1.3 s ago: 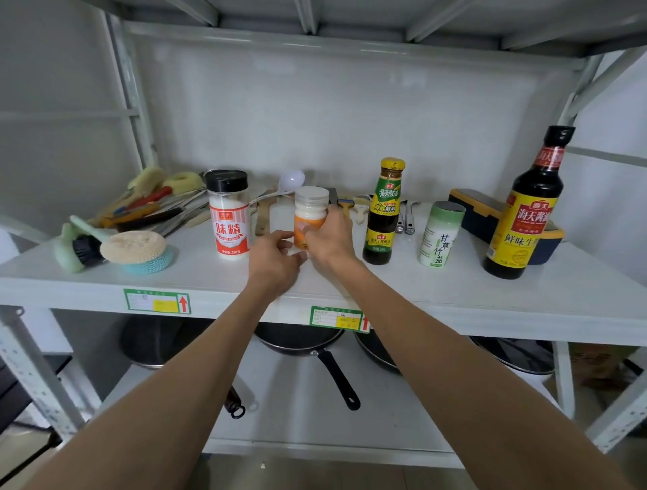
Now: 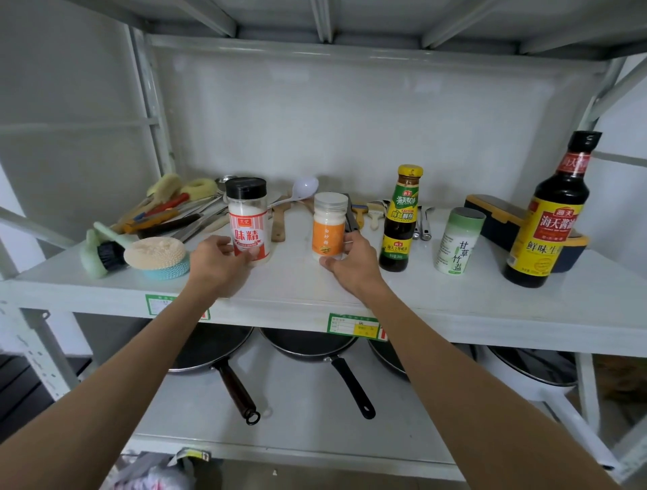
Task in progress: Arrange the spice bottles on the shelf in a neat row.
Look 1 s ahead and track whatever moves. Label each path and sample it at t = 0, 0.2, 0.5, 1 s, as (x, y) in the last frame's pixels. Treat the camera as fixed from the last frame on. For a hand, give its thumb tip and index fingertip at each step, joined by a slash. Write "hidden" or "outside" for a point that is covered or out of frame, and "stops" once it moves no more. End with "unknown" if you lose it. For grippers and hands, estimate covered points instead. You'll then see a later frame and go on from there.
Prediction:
left hand: (259, 248)/(232, 237) (260, 245)/(243, 236) (259, 240)/(241, 233) (248, 239)/(222, 234)

